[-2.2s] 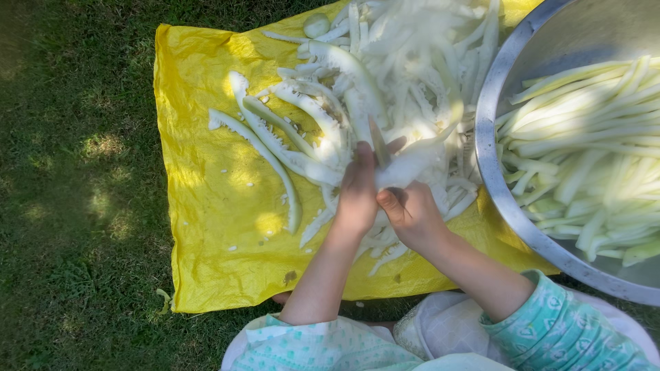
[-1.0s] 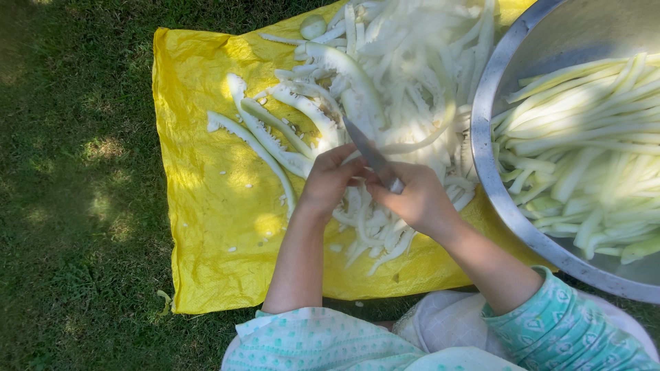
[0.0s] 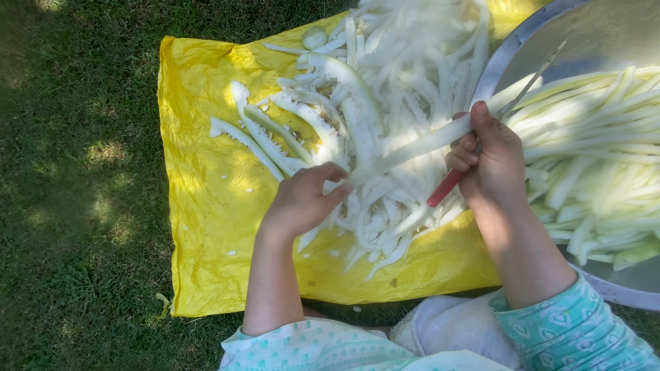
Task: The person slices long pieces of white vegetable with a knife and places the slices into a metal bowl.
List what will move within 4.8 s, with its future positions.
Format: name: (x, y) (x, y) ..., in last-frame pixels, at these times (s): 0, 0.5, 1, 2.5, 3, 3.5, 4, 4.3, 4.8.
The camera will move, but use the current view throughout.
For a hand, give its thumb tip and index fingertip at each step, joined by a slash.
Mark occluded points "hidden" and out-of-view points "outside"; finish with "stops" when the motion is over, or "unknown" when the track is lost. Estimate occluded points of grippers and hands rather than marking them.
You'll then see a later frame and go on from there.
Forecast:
red-handled knife: (490, 129) (482, 131) (439, 138) (448, 148) (419, 160) (455, 139) (407, 164) (457, 135) (415, 158)
long thin white vegetable strip: (438, 138) (417, 153) (394, 150) (413, 165) (424, 162) (432, 153) (420, 164) (433, 153) (421, 165)
left hand: (350, 187)/(343, 174) (384, 171)/(390, 165) (375, 165)/(386, 145) (391, 177)/(412, 151) (397, 177)/(418, 149) (396, 176)/(418, 144) (401, 176)/(421, 145) (391, 178)/(411, 148) (397, 178)/(415, 154)
right hand: (484, 105)/(465, 121) (459, 120)/(453, 127) (414, 155)/(423, 133) (423, 163)/(435, 151) (403, 181)/(401, 176) (461, 146)/(440, 155) (404, 178)/(394, 179) (463, 151)/(440, 164) (399, 178)/(393, 176)

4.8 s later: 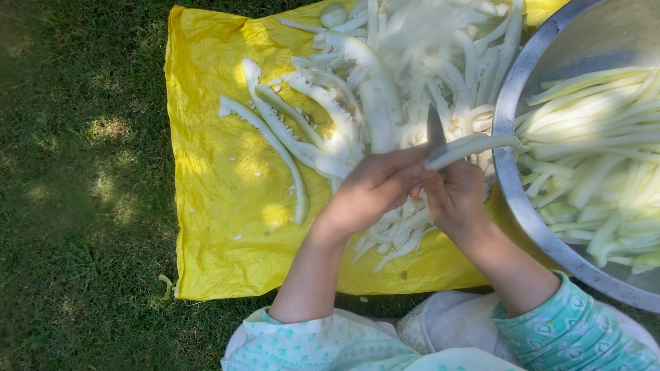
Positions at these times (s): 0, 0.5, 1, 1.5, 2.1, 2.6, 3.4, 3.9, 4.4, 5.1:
red-handled knife: (438, 149) (478, 137) (433, 154) (454, 145) (417, 151) (430, 185) outside (595, 150) (527, 135) (456, 146)
long thin white vegetable strip: (445, 158) (455, 150) (449, 157) (441, 153) (437, 139) (405, 113) outside hidden hidden hidden
short white vegetable piece: hidden hidden hidden hidden hidden hidden hidden (528, 134) (478, 129) (429, 160)
left hand: (420, 170)/(440, 145) (423, 175)/(441, 139) (430, 175)/(442, 140) (416, 165)/(437, 137) (399, 157)/(413, 153) (389, 143)/(383, 96) (601, 101)/(611, 69) (524, 135)/(547, 95) (468, 136)/(477, 111) (412, 169)/(429, 155)
right hand: (421, 170)/(413, 167) (448, 155)/(457, 144) (437, 169)/(418, 180) (420, 172)/(429, 154) (408, 167)/(407, 171) (425, 146)/(405, 147) outside (630, 124)/(612, 124) (513, 127)/(506, 123) (422, 172)/(450, 153)

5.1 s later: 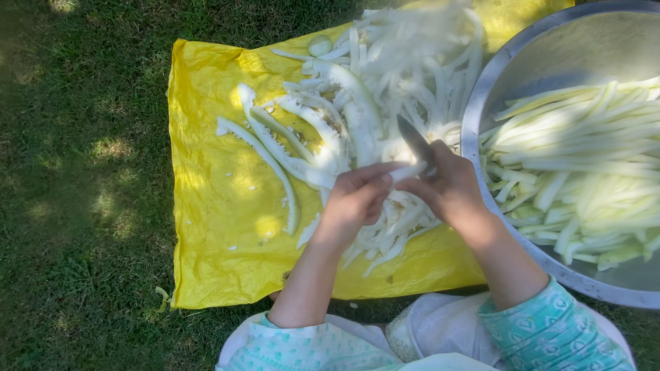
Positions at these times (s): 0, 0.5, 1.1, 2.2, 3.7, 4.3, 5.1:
red-handled knife: (428, 160) (417, 164) (411, 162) (529, 161) (502, 139) (489, 134) (554, 154)
short white vegetable piece: (404, 172) (411, 170) (409, 163) (485, 136) (500, 147) (487, 143) hidden
left hand: (388, 180)/(404, 167) (390, 171)/(409, 166) (388, 171)/(407, 153) (468, 131)/(487, 124) (485, 153)/(499, 132) (472, 156)/(493, 131) (524, 109)/(536, 110)
right hand: (399, 184)/(424, 167) (395, 177)/(407, 162) (384, 196)/(401, 173) (565, 126)/(525, 160) (483, 148)/(491, 147) (497, 144)/(465, 154) (586, 120)/(551, 156)

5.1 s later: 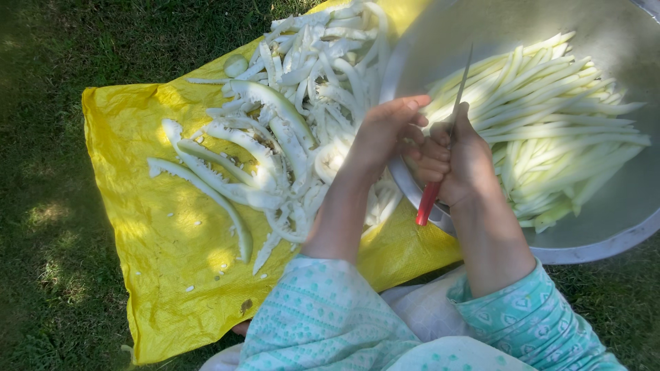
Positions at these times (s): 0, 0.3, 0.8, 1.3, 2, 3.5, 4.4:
red-handled knife: (450, 139) (484, 120) (382, 163) (316, 200) (275, 149) (289, 200) (306, 165)
wide pale green vegetable strip: hidden hidden hidden hidden hidden (271, 162) (275, 176)
left hand: (412, 104)/(428, 102) (405, 106)/(418, 98) (321, 152)/(326, 154) (281, 190)/(271, 173) (230, 178)/(243, 165) (268, 194)/(213, 150) (280, 193)/(263, 176)
right hand: (468, 103)/(446, 143) (511, 86)/(489, 131) (387, 114)/(385, 162) (295, 191)/(301, 206) (273, 156)/(286, 138) (300, 214)/(291, 199) (312, 184)/(301, 168)

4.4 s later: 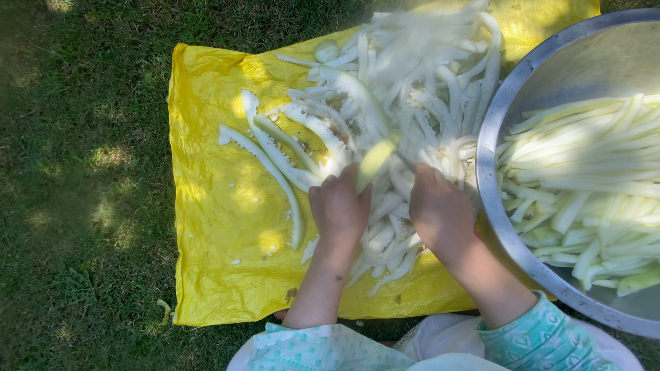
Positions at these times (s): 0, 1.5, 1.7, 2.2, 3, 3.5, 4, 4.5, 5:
red-handled knife: (412, 168) (403, 184) (455, 148) (457, 149) (444, 158) (411, 178) (394, 175) (387, 186) (416, 158)
wide pale green vegetable strip: (369, 170) (390, 159) (389, 171) (400, 184) (406, 192) (405, 183) (394, 170) (400, 171) (407, 174)
left hand: (370, 188)/(356, 167) (383, 178)/(382, 152) (380, 179)/(381, 163) (391, 186)/(404, 159) (400, 197)/(410, 165) (394, 185)/(402, 155) (384, 175)/(397, 158) (388, 187)/(392, 163) (388, 186)/(400, 178)
right hand: (415, 189)/(406, 170) (402, 188)/(404, 186) (453, 149)/(456, 151) (414, 191)/(457, 159) (425, 185)/(453, 172) (392, 228)/(412, 178) (396, 192)/(405, 196) (378, 221)/(378, 171) (412, 174)/(410, 167)

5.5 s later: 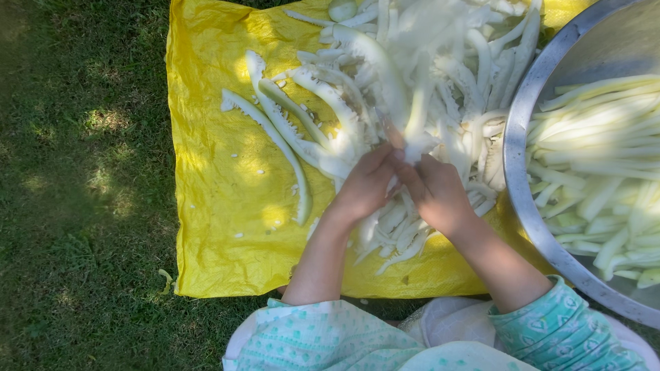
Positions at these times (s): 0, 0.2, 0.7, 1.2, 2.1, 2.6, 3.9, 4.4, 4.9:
red-handled knife: (402, 149) (426, 137) (404, 151) (382, 185) (385, 192) (373, 186) (486, 132) (414, 163) (430, 145)
wide pale green vegetable strip: (415, 142) (407, 178) (398, 174) (382, 165) (386, 155) (382, 160) (420, 164) (392, 155) (398, 157)
left hand: (398, 155)/(405, 165) (400, 164)/(413, 162) (391, 155)/(406, 150) (372, 143)/(391, 132) (368, 143)/(385, 129) (360, 141)/(370, 127) (420, 184)/(424, 171) (398, 164)/(409, 125) (405, 171)/(414, 130)
right hand: (400, 171)/(407, 181) (427, 150)/(423, 170) (401, 175)/(405, 170) (371, 229)/(389, 197) (391, 171)/(391, 209) (378, 198)/(378, 205) (473, 115)/(464, 118) (416, 170)/(411, 163) (441, 144)/(445, 147)

